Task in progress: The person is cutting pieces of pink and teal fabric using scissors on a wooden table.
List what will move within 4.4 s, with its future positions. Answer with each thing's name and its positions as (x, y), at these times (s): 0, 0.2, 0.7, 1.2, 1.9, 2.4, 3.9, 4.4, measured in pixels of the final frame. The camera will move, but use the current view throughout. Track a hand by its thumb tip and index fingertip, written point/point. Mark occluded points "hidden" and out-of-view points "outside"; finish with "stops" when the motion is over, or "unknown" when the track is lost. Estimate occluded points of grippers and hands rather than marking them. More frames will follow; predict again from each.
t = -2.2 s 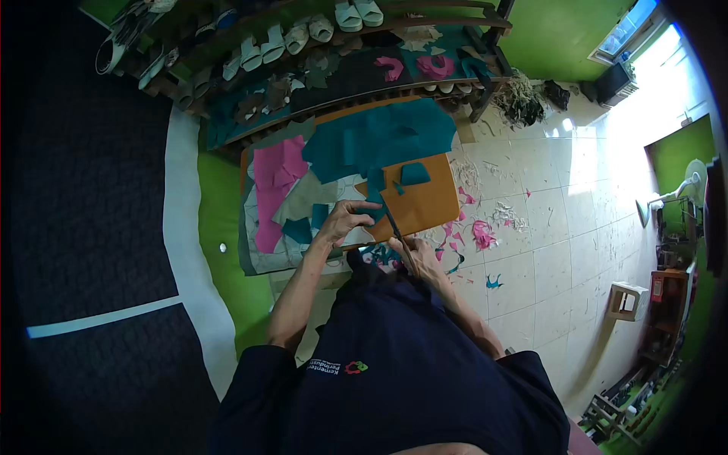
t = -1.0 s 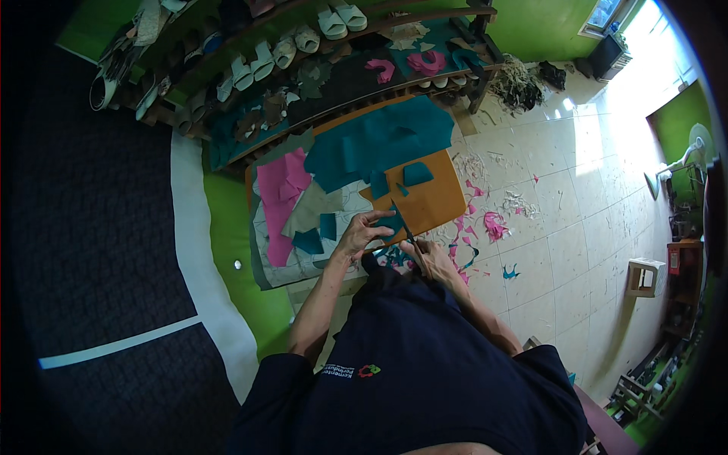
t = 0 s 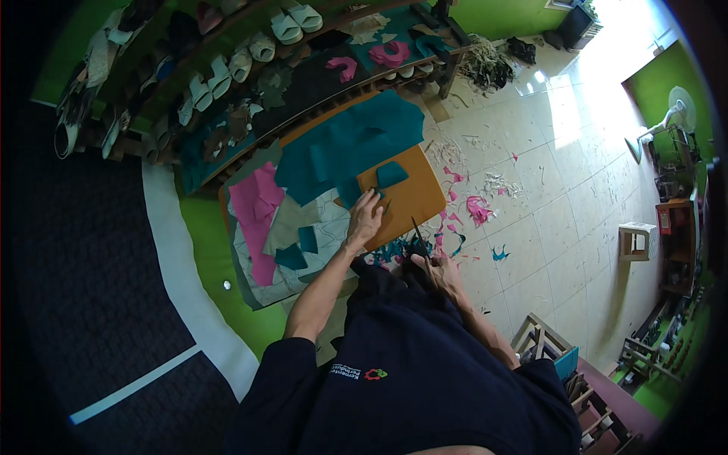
large metal scissors: (423, 243) (429, 244) (413, 235) (404, 227) (388, 225) (384, 231) stops
small teal fabric piece: (307, 239) (307, 239) (307, 236) (346, 228) (342, 199) (349, 198) (348, 205) (353, 208)
left hand: (381, 207)/(377, 196) (396, 222)/(390, 201) (321, 236)/(308, 231) (348, 229)/(327, 205) (358, 202)/(346, 188) (363, 203)/(350, 186) (359, 211)/(352, 195) (365, 212)/(358, 194)
right hand: (417, 257)/(424, 272) (421, 259)/(430, 271) (407, 249)/(423, 262) (394, 245)/(409, 254) (379, 241)/(394, 250) (374, 245)/(392, 255) (377, 251)/(393, 259) (378, 244)/(396, 256)

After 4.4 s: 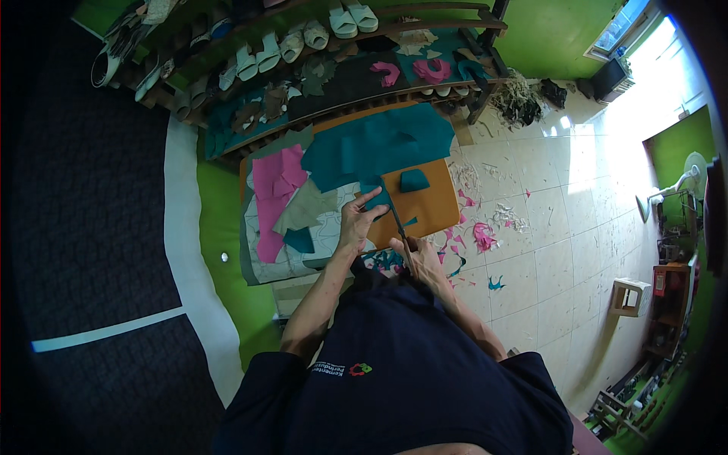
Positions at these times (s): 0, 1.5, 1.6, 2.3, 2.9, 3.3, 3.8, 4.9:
large metal scissors: (400, 229) (401, 231) (401, 231) (404, 235) (408, 240) (426, 239) (433, 238) (412, 232)
small teal fabric piece: (377, 200) (378, 208) (378, 210) (381, 211) (386, 226) (371, 188) stops
left hand: (386, 208)/(382, 190) (374, 216)/(381, 203) (375, 217)/(382, 204) (379, 219)/(384, 203) (384, 228)/(388, 215) (382, 209)/(377, 198) (418, 268)/(419, 256) (303, 238)/(289, 242)
right hand: (393, 240)/(406, 256) (397, 241)/(402, 252) (397, 241)/(402, 252) (396, 247)/(402, 248) (401, 250)/(410, 268) (417, 251)/(422, 269) (421, 248)/(426, 261) (404, 243)/(416, 260)

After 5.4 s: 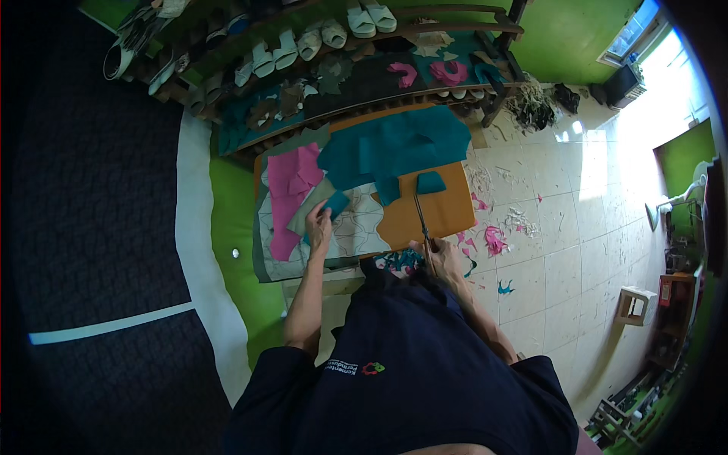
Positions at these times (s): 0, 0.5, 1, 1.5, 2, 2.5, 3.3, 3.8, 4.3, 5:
large metal scissors: (424, 229) (448, 211) (418, 229) (415, 231) (418, 230) (419, 230) (414, 232) (415, 232) (415, 227) (412, 234)
small teal fabric piece: (336, 205) (410, 222) (386, 190) (391, 192) (393, 194) (397, 202) (391, 202) (392, 204) (396, 209) (390, 213)
left hand: (327, 211)/(325, 203) (395, 222)/(400, 216) (397, 198)/(388, 180) (402, 203)/(394, 182) (402, 205)/(394, 185) (404, 210)/(398, 191) (399, 210)/(395, 194) (401, 209)/(396, 194) (405, 216)/(400, 199) (391, 227)/(395, 216)
right hand: (414, 244)/(425, 256) (416, 229)/(431, 225) (410, 238)/(416, 252) (405, 242)/(415, 255) (406, 245)/(419, 254) (407, 241)/(421, 252) (408, 243)/(417, 257) (406, 246)/(415, 256) (407, 241)/(414, 251) (407, 246)/(413, 258)

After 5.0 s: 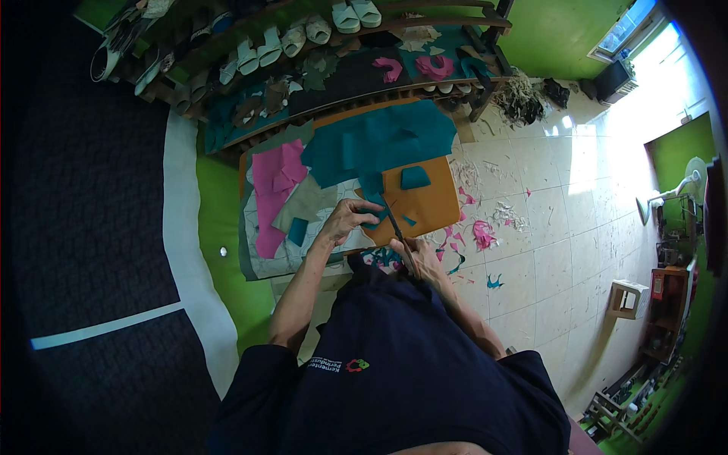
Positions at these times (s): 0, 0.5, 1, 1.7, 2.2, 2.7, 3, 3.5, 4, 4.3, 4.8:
large metal scissors: (397, 230) (399, 233) (399, 236) (425, 240) (438, 231) (419, 228) (410, 224) (405, 222) stops
small teal fabric piece: (374, 209) (373, 212) (377, 225) (370, 184) stops
small teal fabric piece: (297, 231) (297, 231) (297, 231) (297, 231) (297, 231) (299, 227) (314, 224) (360, 187) (371, 179) stops
left hand: (376, 223)/(380, 212) (376, 224)/(381, 212) (381, 234)/(387, 224) (389, 214)/(382, 201) (429, 257)/(429, 245) (300, 231)/(287, 232) (318, 226)/(308, 222) (368, 191)/(357, 178) (385, 189)/(374, 172) stops
right hand: (391, 242)/(398, 254) (390, 246)/(400, 253) (390, 250)/(400, 257) (417, 250)/(422, 265) (428, 241)/(432, 257) (409, 239)/(419, 255) (401, 238)/(412, 252) (397, 232)/(409, 249) (390, 232)/(404, 247) stops

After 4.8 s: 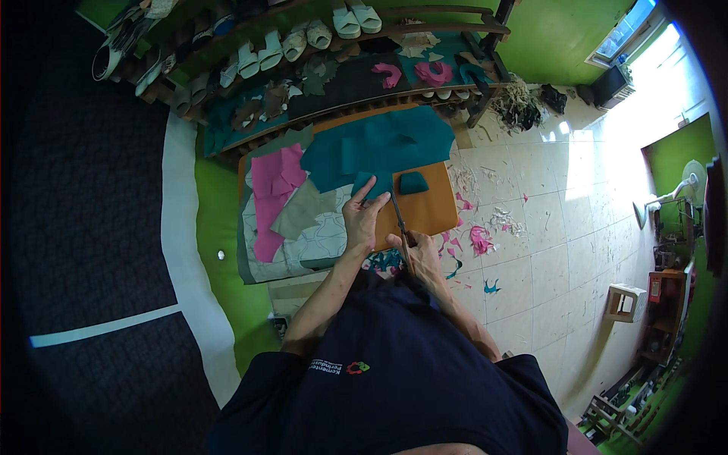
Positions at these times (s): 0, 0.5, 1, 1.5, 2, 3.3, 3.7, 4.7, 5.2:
large metal scissors: (402, 225) (403, 225) (400, 229) (402, 230) (406, 229) (403, 240) (403, 241) (346, 230) (348, 228)
small teal fabric piece: (373, 185) (367, 194) (373, 192) (374, 194) (383, 201) (380, 215) (382, 221) (300, 242) (304, 235)
left hand: (386, 198)/(375, 180) (383, 197)/(377, 184) (382, 201)/(378, 186) (384, 204)/(380, 187) (390, 210)/(387, 191) (373, 227)/(379, 216) (378, 234)/(384, 221) (306, 241)/(306, 238) (313, 235)/(315, 233)
right hand: (389, 237)/(405, 250) (394, 237)/(407, 255) (391, 241)/(401, 255) (393, 239)/(405, 255) (391, 239)/(401, 250) (392, 250)/(399, 257) (390, 255)/(401, 259) (353, 246)/(362, 230) (372, 196)/(388, 183)

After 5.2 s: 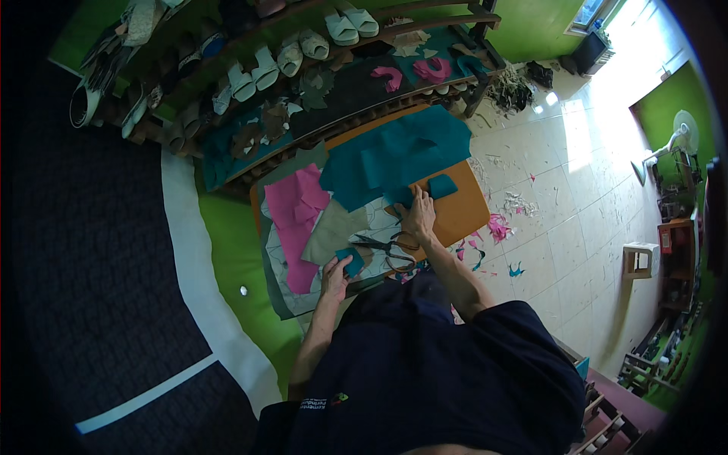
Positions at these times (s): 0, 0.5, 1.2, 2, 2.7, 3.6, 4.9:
small teal fabric piece: (399, 196) (361, 228) hidden hidden hidden hidden hidden
small teal fabric piece: (349, 262) (355, 246) (362, 241) (412, 222) (426, 214) (417, 212) (420, 211)
stack of trapezoid teal fabric pieces: (441, 187) (441, 187) (441, 187) (441, 187) (441, 187) (441, 187) (425, 207)
left hand: (349, 257)/(350, 254) (346, 240)/(353, 239) (347, 228)/(361, 230) (397, 202)/(420, 222) (427, 215)/(426, 212) (408, 215)/(414, 218) (407, 207)/(414, 205)
right hand: (401, 205)/(414, 190) (371, 232)/(375, 225) (368, 250)/(373, 233) (418, 228)/(418, 216) (437, 209)/(433, 200) (430, 230)/(425, 223) (423, 212)/(423, 202)

